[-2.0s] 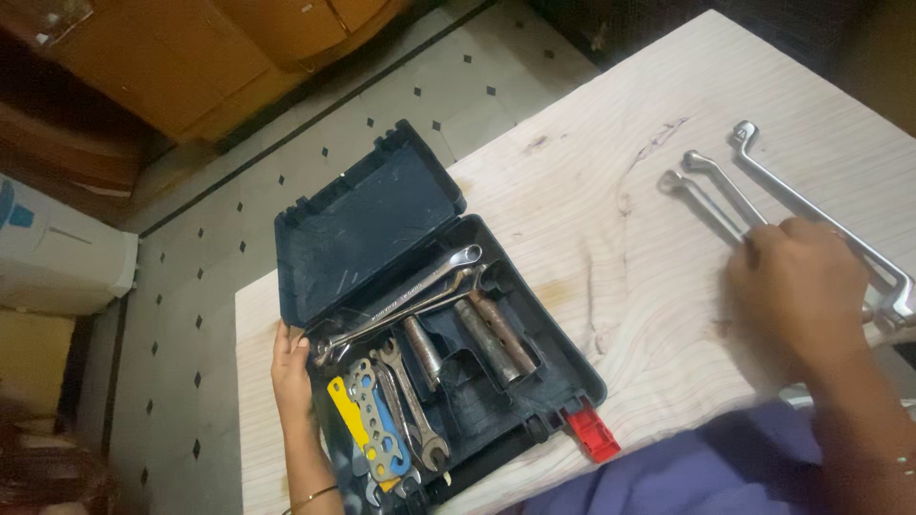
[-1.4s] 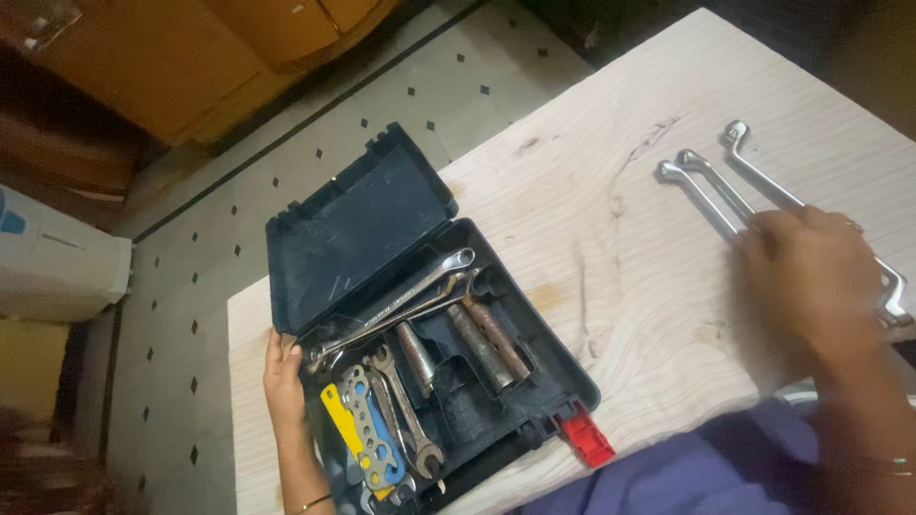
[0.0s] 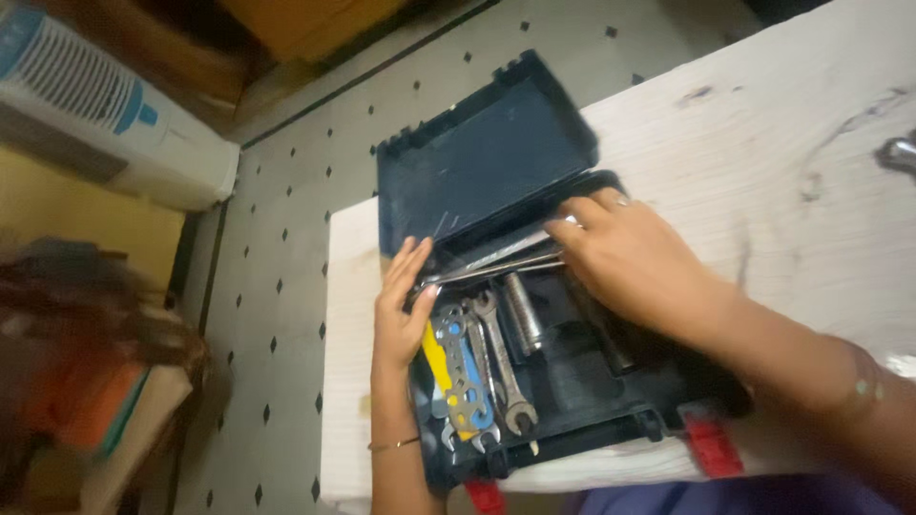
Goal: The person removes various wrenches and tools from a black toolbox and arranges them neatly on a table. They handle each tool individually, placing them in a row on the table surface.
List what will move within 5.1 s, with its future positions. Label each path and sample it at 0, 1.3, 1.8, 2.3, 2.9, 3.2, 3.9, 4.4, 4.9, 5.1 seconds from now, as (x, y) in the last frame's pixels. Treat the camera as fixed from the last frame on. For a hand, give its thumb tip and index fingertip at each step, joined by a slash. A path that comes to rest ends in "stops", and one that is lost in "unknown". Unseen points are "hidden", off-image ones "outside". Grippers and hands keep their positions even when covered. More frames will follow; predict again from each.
largest steel ring spanner: (504, 253) (524, 236) (789, 100) outside outside outside outside stops
left hand: (436, 288)/(430, 246) (400, 276)/(382, 235) (396, 272)/(387, 235) (391, 270)/(390, 237) stops
right hand: (576, 258)/(559, 229) (547, 243)/(528, 223) (858, 149)/(862, 138) outside outside outside outside outside outside outside

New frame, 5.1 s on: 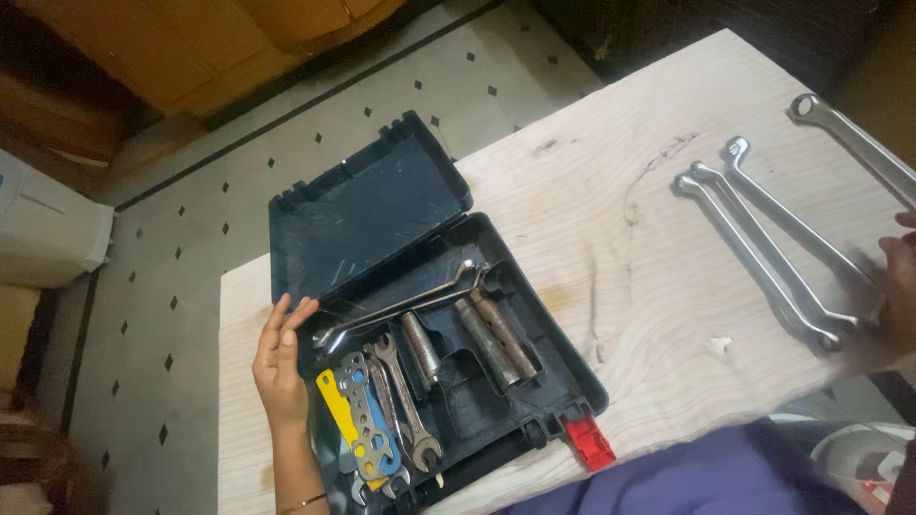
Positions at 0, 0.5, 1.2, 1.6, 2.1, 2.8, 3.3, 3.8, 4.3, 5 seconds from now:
long tarnished ring spanner: (398, 305) (398, 305) (397, 310) (396, 310) (396, 295) (805, 144) (861, 179) (854, 192) stops
left hand: (293, 327)/(291, 296) (294, 328)/(292, 296) (303, 326)/(301, 295) (302, 325)/(301, 295) (297, 326)/(300, 295) (280, 327)/(299, 298) (279, 328)/(303, 309) (279, 327)/(304, 309) (279, 328)/(289, 301) (282, 329)/(290, 305)
right hand: (884, 239)/(900, 222) (605, 307)/(595, 274) (450, 294)/(439, 288) (441, 294)/(425, 286) (445, 289)/(424, 277) (847, 203)/(851, 186) (887, 217)/(898, 218) outside (839, 284)/(841, 266) (890, 256)/(902, 245)

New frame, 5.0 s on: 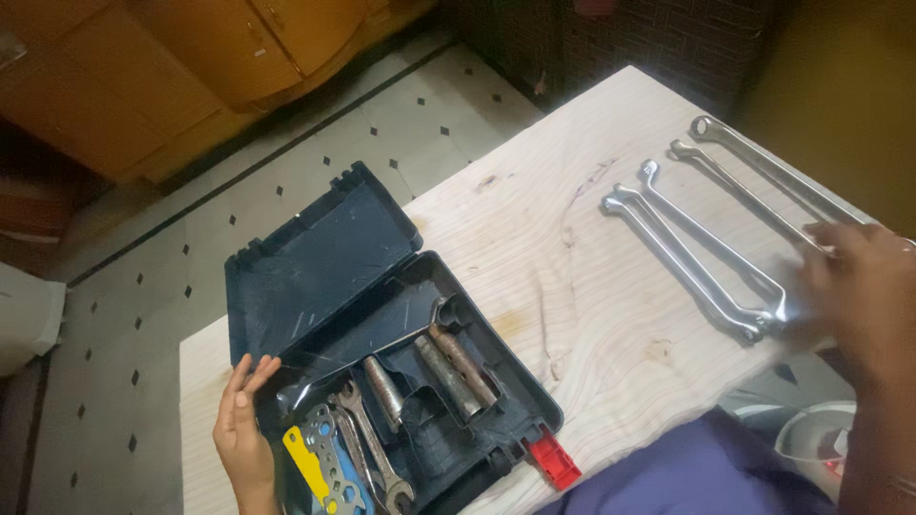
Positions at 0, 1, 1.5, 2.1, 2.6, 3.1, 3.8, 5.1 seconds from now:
long tarnished ring spanner: (760, 205) (752, 205) (762, 200) (779, 199) (777, 203) (782, 203) (735, 193) (735, 193)
right hand: (800, 259)/(809, 248) (796, 248)/(813, 230) (809, 246)/(812, 242) (827, 255)/(836, 242) (838, 275)/(857, 256) (860, 274)/(867, 269) (842, 279)/(862, 254) (410, 327)/(401, 322)

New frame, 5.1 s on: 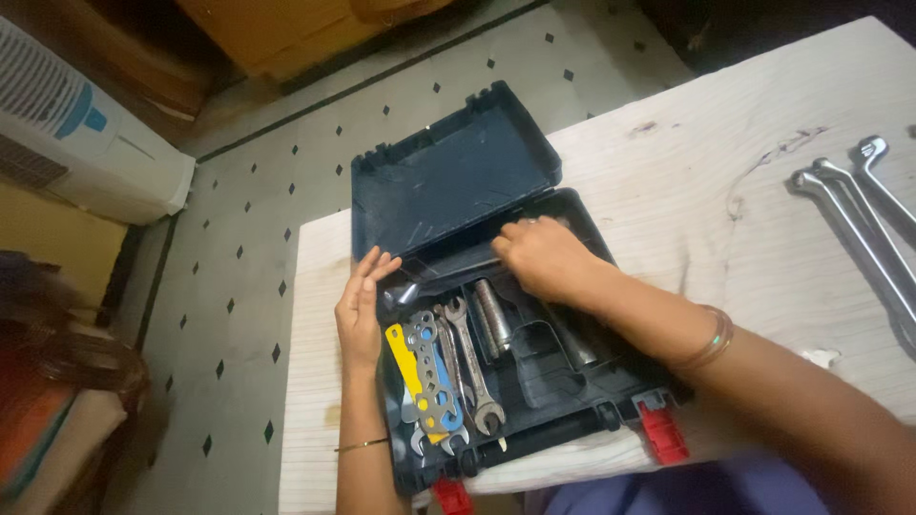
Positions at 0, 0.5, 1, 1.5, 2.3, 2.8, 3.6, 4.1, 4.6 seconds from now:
medium bright chrome ring spanner: (897, 205) (897, 205) (897, 205) (897, 205) (897, 205) outside (914, 236) (903, 221) (903, 211)
long chrome ring spanner: (472, 270) (597, 205) outside outside outside stops
left hand: (369, 277)/(377, 249) (362, 277)/(373, 250) (359, 275)/(374, 255) (353, 272)/(365, 253) (359, 271)/(370, 251) (359, 273)/(370, 254) (360, 270)/(378, 257) (359, 270)/(371, 253) (382, 259)/(379, 241)
right hand: (519, 260)/(509, 253) (663, 235)/(662, 229) outside outside outside outside outside outside (915, 256)/outside

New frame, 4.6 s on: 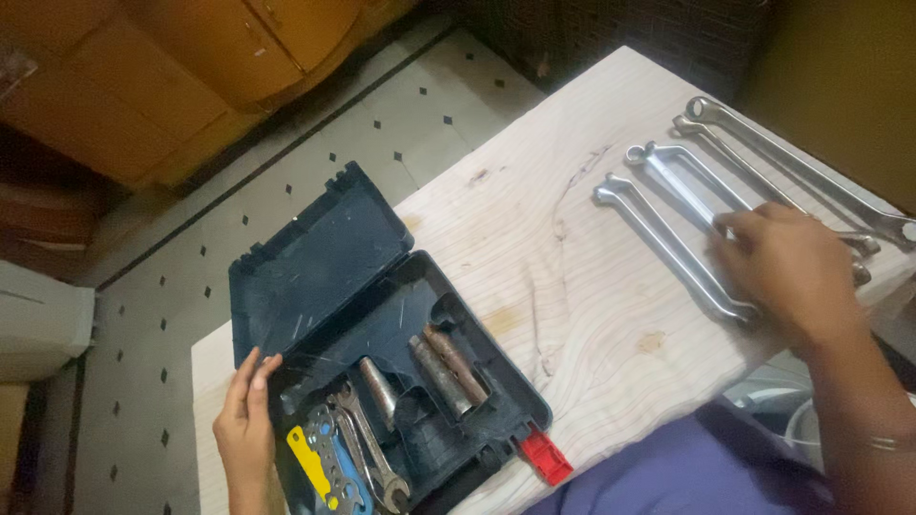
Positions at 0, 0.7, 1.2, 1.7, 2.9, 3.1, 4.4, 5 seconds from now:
second-smallest silver ring spanner: (678, 246) (678, 246) (678, 246) (678, 246) (678, 229) (677, 231) (685, 230) (689, 231)
medium bright chrome ring spanner: (693, 209) (703, 211) (707, 206) (714, 216) stops
left hand: (259, 369)/(258, 348) (607, 112)/(567, 86) (617, 149)/(613, 142) (605, 155)/(609, 144) (618, 172)/(607, 160) (618, 173)/(606, 161) (604, 192)/(592, 179) (605, 192)/(591, 182)
right hand: (719, 241)/(724, 225) (716, 239)/(716, 226) (715, 243)/(712, 223) (802, 289)/(795, 271) (749, 329)/(748, 303) (738, 331)/(737, 311) (730, 335)/(727, 312) (767, 303)/(773, 281)

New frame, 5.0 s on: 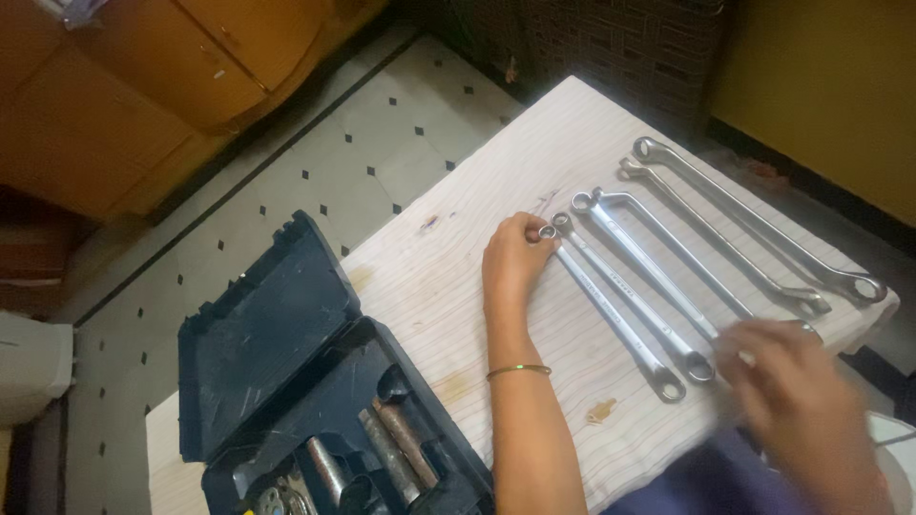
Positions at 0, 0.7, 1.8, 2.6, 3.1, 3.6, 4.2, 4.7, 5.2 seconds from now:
long chrome ring spanner: (696, 266) (689, 267) (708, 234) (689, 246) (672, 239) (674, 236) (695, 270) (697, 269) (694, 261)
left hand: (556, 243)/(544, 232) (599, 216)/(592, 188) (602, 218)/(597, 193) (603, 220)/(602, 189) (606, 222)/(605, 192) (613, 223)/(616, 189) (631, 234)/(658, 204) (628, 232)/(652, 202) (625, 230)/(637, 190)
right hand: (718, 369)/(724, 343) (712, 299)/(725, 290) (713, 279)/(727, 257) (696, 278)/(689, 243) (692, 283)/(676, 248) (689, 276)/(677, 247) (742, 308)/(742, 280) (770, 343)/(788, 329) (761, 367)/(759, 346)

